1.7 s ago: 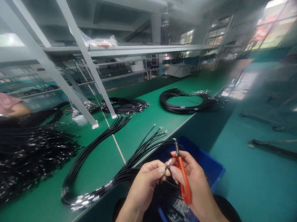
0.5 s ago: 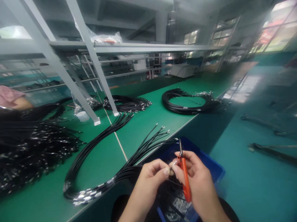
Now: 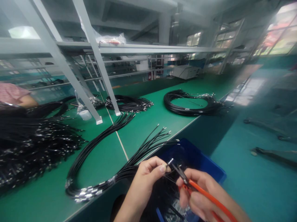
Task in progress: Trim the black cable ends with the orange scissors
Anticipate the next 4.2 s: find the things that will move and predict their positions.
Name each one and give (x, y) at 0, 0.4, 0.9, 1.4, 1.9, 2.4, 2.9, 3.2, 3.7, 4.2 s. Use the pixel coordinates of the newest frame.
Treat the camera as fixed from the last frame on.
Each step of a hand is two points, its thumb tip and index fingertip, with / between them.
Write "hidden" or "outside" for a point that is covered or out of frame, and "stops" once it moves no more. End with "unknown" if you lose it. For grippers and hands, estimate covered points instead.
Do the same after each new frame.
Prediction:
orange scissors: (195, 189) (195, 189) (194, 187) (193, 185) (196, 186) (223, 173) (218, 168) (220, 168) (216, 176) (211, 173)
black cable with metal tip: (166, 166) (168, 167) (169, 166) (169, 164) (169, 163) (184, 176) hidden hidden hidden hidden
black cable with metal tip: hidden hidden hidden hidden hidden hidden (140, 151) (163, 137) (190, 169) (191, 173)
left hand: (167, 165)/(169, 173) (168, 166)/(168, 174) (169, 165)/(170, 172) (168, 165)/(171, 171) (169, 164)/(170, 169) (192, 185)/(194, 187) (135, 146)/(137, 148) (163, 141)/(164, 137) (191, 173)/(191, 175) (193, 177)/(191, 183)
right hand: (188, 193)/(180, 184) (188, 192)/(181, 191) (188, 192)/(182, 190) (184, 184)/(177, 184) (189, 190)/(182, 186) (217, 169)/(208, 165) (210, 165)/(203, 158) (206, 160)/(205, 155) (202, 166)/(205, 157) (197, 165)/(201, 156)

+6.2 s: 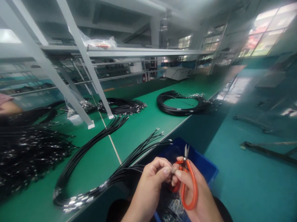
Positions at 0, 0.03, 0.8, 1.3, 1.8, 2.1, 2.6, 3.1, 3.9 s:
left hand: (171, 166)/(172, 173) (171, 166)/(172, 172) (168, 165)/(169, 172) (173, 169)/(176, 170) (175, 169)/(177, 178) (167, 165)/(170, 173) (162, 165)/(164, 167) (165, 170)/(170, 169) (169, 170)/(167, 174)
right hand: (176, 168)/(179, 161) (176, 168)/(179, 161) (175, 169)/(177, 160) (178, 171)/(175, 159) (176, 170)/(175, 161) (177, 168)/(178, 161) (178, 165)/(179, 159) (176, 164)/(177, 157) (175, 163)/(182, 155)

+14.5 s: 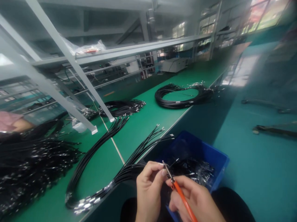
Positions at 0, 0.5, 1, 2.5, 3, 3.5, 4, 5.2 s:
orange scissors: hidden (179, 189) (182, 188) (186, 176) (187, 178) (210, 177) (209, 177) hidden
black cable with metal tip: (164, 168) (166, 167) (167, 167) (172, 172) (168, 171) (178, 170) (183, 170) (171, 168)
left hand: (165, 169)/(166, 171) (167, 169)/(168, 170) (168, 167)/(168, 168) (172, 174)/(173, 181) (167, 171)/(167, 177) (176, 176)/(182, 178) (179, 173)/(183, 176) (173, 169)/(170, 174)

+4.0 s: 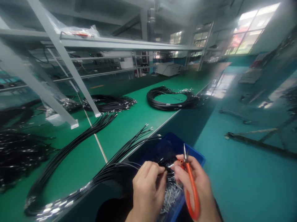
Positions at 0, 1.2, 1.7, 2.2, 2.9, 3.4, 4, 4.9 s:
orange scissors: (189, 175) hidden (174, 191) (173, 173) (159, 175) (166, 174) (185, 169) (180, 169)
black cable with metal tip: (167, 169) (156, 167) (156, 164) hidden hidden hidden hidden hidden
black cable with metal tip: hidden hidden hidden (122, 152) (121, 149) (132, 138) (163, 165) (163, 172)
left hand: (163, 172)/(166, 175) (158, 168)/(154, 173) (159, 169)/(156, 171) (119, 158)/(121, 158) (117, 153)/(119, 154) (129, 145)/(130, 142) (162, 170)/(162, 174) (162, 175)/(165, 180)

